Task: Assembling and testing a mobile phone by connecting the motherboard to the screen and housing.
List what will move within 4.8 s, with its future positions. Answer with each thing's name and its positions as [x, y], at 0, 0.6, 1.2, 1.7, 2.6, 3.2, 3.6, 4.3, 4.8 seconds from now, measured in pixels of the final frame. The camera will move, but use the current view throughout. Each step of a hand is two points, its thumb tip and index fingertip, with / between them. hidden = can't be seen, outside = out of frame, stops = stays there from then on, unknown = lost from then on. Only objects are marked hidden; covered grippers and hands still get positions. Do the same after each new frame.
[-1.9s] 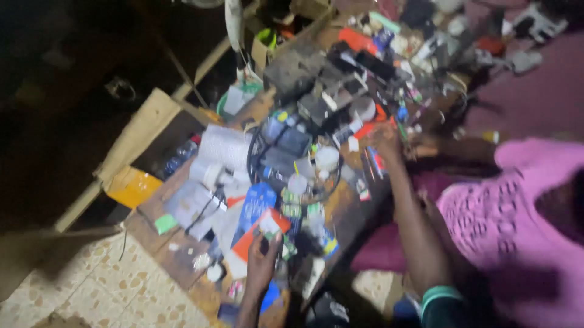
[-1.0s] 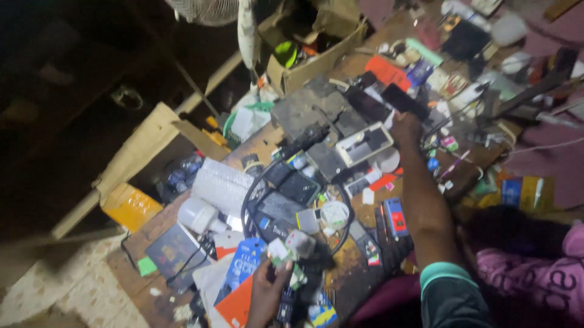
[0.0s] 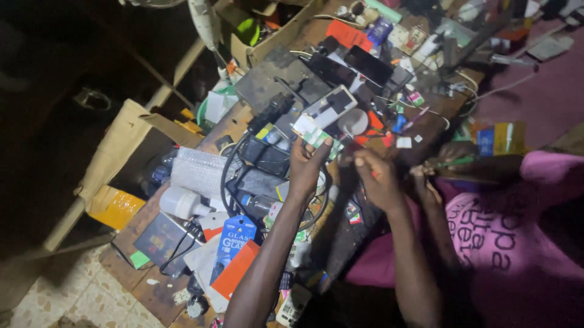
green phone motherboard with attached screen: [318, 138] [322, 144] [315, 140] [322, 139] [324, 138] [329, 139] [328, 142] [347, 155] [349, 160]
black charging cable: [351, 153] [351, 159] [344, 156] [350, 155] [352, 159] [356, 160] [356, 159] [359, 166] [360, 172]
left hand: [332, 133]/[317, 125] [330, 151]/[324, 144] [324, 143]/[323, 137] [330, 143]/[327, 141] [335, 143]/[331, 143] [336, 146]/[330, 146] [337, 148]/[331, 146] [349, 149]/[353, 149] [351, 151]/[355, 155]

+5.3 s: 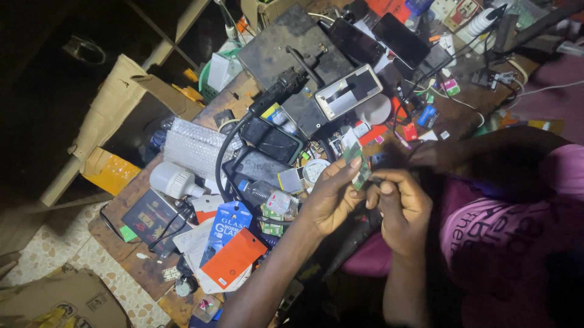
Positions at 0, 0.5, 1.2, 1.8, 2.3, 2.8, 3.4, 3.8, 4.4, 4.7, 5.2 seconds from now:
green phone motherboard with attached screen: [358, 166] [356, 166] [340, 155] [333, 154] [331, 155] [332, 156] [339, 155] [336, 154] [329, 155] [330, 156] [335, 149]
black charging cable: [372, 181] [370, 182] [372, 179] [367, 172] [364, 171] [363, 170] [368, 171] [363, 175] [358, 174] [358, 174] [362, 171]
left hand: [360, 160]/[368, 160] [358, 160]/[367, 163] [349, 167]/[341, 156] [349, 162]/[342, 166] [348, 164]/[343, 172] [346, 167]/[342, 177] [356, 160]/[354, 167] [357, 151]/[360, 172] [353, 152]/[356, 173] [350, 156]/[361, 167] [349, 148]/[362, 164]
right hand: [383, 180]/[368, 178] [381, 182]/[367, 177] [378, 179]/[364, 177] [373, 171]/[360, 174] [372, 170]/[358, 175] [371, 168]/[359, 175] [378, 170]/[368, 173] [372, 175]/[360, 183] [363, 170]/[353, 182] [364, 169]/[354, 184] [371, 173]/[360, 190]

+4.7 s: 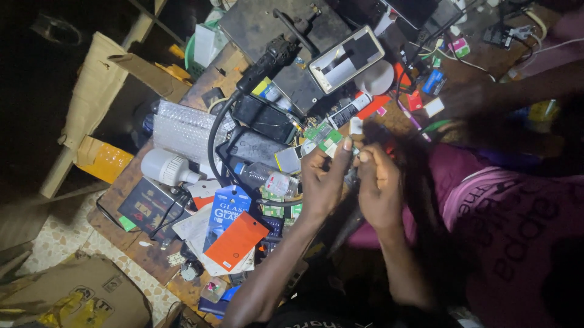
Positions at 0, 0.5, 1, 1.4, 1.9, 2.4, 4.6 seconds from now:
green phone motherboard with attached screen: [327, 138] [332, 130] [326, 125] [325, 127] [325, 130] [327, 130] hidden

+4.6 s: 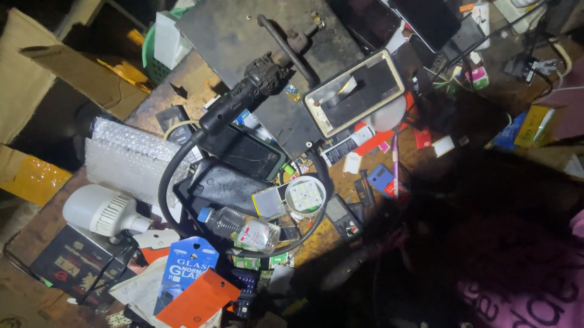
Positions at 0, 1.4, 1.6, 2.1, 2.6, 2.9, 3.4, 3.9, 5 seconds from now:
green phone motherboard with attached screen: hidden [347, 271] [313, 244] [279, 227] [264, 259] outside outside outside outside
black charging cable: hidden [386, 290] [362, 266] [319, 268] [323, 275] hidden hidden hidden hidden

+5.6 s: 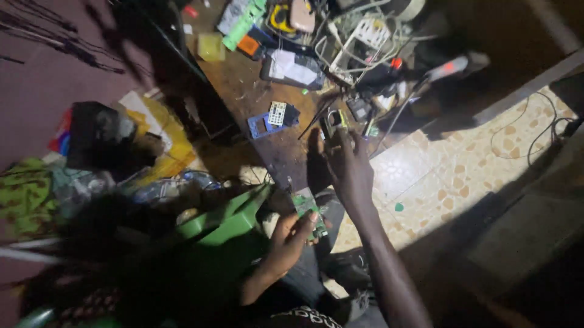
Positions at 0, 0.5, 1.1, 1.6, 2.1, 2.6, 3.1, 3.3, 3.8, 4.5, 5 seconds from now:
green phone motherboard with attached screen: [309, 213] [296, 215] [261, 192] [260, 206] [262, 214] [260, 218] [257, 221] [258, 224] [258, 232] [262, 235] [262, 239]
long dark metal tweezers: [316, 118] [329, 112] [352, 103] [315, 261] [307, 267] [303, 278] [300, 285] [303, 288] [293, 296] [287, 296] [304, 301]
left hand: [315, 219]/[326, 223] [298, 219]/[300, 225] [260, 194]/[269, 196] [264, 211]/[272, 213] [266, 218]/[272, 218] [265, 224]/[273, 224] [263, 229]/[276, 232] [264, 232]/[274, 235] [264, 236]/[274, 241] [266, 240]/[275, 244] [267, 246]/[275, 251]
right hand: [329, 160]/[338, 135] [340, 140]/[342, 125] [326, 128]/[324, 135] [317, 273]/[309, 253] [287, 261]/[293, 258] [283, 266]/[287, 263] [278, 272]/[283, 269] [280, 273]/[284, 270] [278, 290]/[283, 288] [270, 292]/[275, 288] [281, 289]/[285, 286]

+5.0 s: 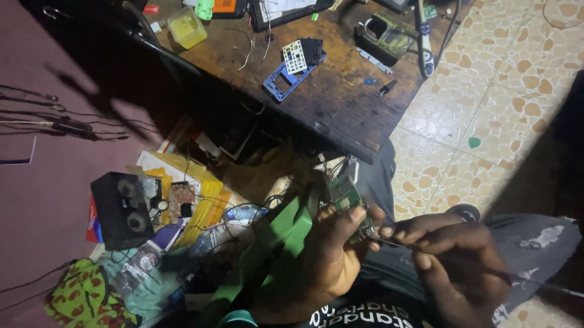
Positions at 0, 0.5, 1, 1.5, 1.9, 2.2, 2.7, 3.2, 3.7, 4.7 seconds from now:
green phone motherboard with attached screen: [349, 204] [356, 207] [360, 207] [353, 202] [359, 205] [360, 207] [364, 213] [370, 208] [362, 211] [342, 209]
long dark metal tweezers: [465, 265] [447, 269] [442, 274] [451, 283] [452, 282] [456, 286] [478, 268] [483, 278] [467, 199] [309, 15]
left hand: [362, 209]/[376, 212] [363, 209]/[382, 213] [368, 207]/[388, 210] [366, 207]/[384, 211] [369, 206]/[383, 211] [372, 208]/[385, 211] [374, 210]/[388, 214] [376, 207]/[387, 208] [368, 210]/[376, 211] [353, 217]/[359, 223]
right hand: [423, 258]/[428, 250] [429, 268]/[442, 262] [424, 275]/[434, 269] [421, 269]/[430, 264] [429, 272]/[439, 263] [423, 274]/[432, 265] [435, 263]/[444, 255] [441, 267]/[455, 259] [449, 186]/[454, 192] [374, 156]/[370, 154]

